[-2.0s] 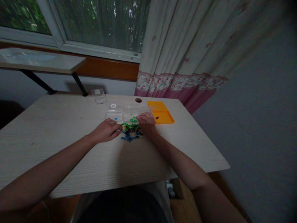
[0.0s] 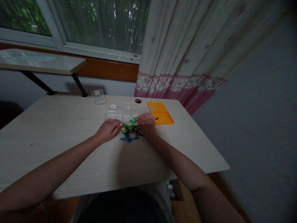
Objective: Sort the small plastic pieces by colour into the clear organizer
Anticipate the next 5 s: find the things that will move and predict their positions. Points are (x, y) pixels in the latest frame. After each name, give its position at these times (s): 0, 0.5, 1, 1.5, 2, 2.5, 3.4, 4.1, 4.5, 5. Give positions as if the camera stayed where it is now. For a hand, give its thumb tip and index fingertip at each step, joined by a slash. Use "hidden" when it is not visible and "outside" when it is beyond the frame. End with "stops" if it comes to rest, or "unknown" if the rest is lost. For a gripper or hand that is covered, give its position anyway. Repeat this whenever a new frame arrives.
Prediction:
small green plastic piece: hidden hidden hidden hidden hidden (120, 124) (127, 125) (137, 117) hidden hidden
right hand: (137, 119)/(136, 119) (138, 118)/(137, 117) (138, 118)/(137, 119) (137, 118)/(137, 119) (137, 118)/(137, 119) (137, 118)/(137, 119) (128, 128)/(128, 126) (138, 118)/(138, 117) (139, 117)/(137, 114) (139, 117)/(136, 116)

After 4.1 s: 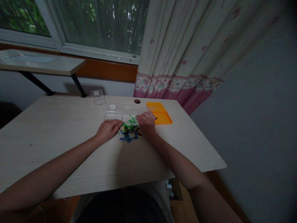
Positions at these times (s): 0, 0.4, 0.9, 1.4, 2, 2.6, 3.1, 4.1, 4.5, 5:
small green plastic piece: hidden hidden hidden hidden hidden hidden (125, 129) (124, 125) (126, 126) (135, 118)
left hand: (121, 124)/(122, 124) (121, 126)/(123, 124) (122, 130)/(124, 128) (123, 131)/(125, 128) (123, 131)/(124, 130) (124, 130)/(123, 131) (124, 131)/(123, 131) (123, 126)/(123, 127) stops
right hand: (137, 118)/(137, 117) (138, 117)/(136, 114) (138, 118)/(136, 116) (138, 118)/(136, 116) (137, 118)/(135, 117) (137, 118)/(135, 117) (137, 118)/(135, 117) (126, 129)/(125, 127) (127, 128)/(127, 127) (137, 118)/(137, 119)

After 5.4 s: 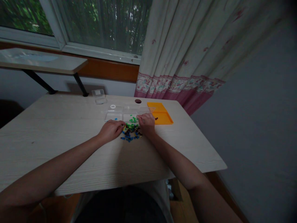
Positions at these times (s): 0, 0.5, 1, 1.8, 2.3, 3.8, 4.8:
small green plastic piece: hidden hidden hidden (123, 124) (123, 124) (135, 118) hidden

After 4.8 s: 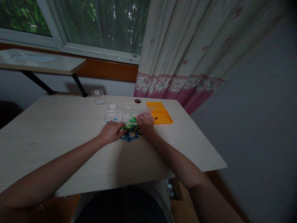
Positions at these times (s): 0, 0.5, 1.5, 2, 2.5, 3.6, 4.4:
small green plastic piece: hidden (124, 128) (125, 125) (126, 127) (134, 120) hidden hidden
right hand: (136, 118)/(136, 118) (136, 118)/(136, 119) (129, 127)/(127, 125) (129, 129)/(125, 129) (135, 119)/(135, 119) (137, 117)/(137, 119) (130, 128)/(128, 126)

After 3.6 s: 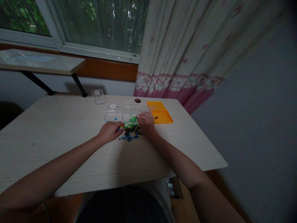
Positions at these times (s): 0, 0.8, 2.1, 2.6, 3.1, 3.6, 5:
right hand: (137, 116)/(137, 118) (130, 127)/(128, 126) (136, 118)/(137, 119) (137, 117)/(137, 119) (136, 120)/(136, 120) (137, 119)/(137, 120) (128, 128)/(126, 127)

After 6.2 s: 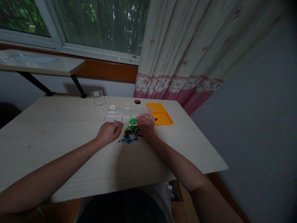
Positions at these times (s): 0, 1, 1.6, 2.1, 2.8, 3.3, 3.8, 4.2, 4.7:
small green plastic piece: hidden hidden hidden (124, 129) (125, 127) (125, 128) (135, 119) hidden hidden
right hand: (137, 119)/(137, 119) (137, 119)/(137, 120) (136, 119)/(136, 120) (136, 119)/(136, 120) (127, 130)/(126, 128) (127, 131)/(126, 130) (137, 119)/(136, 119) stops

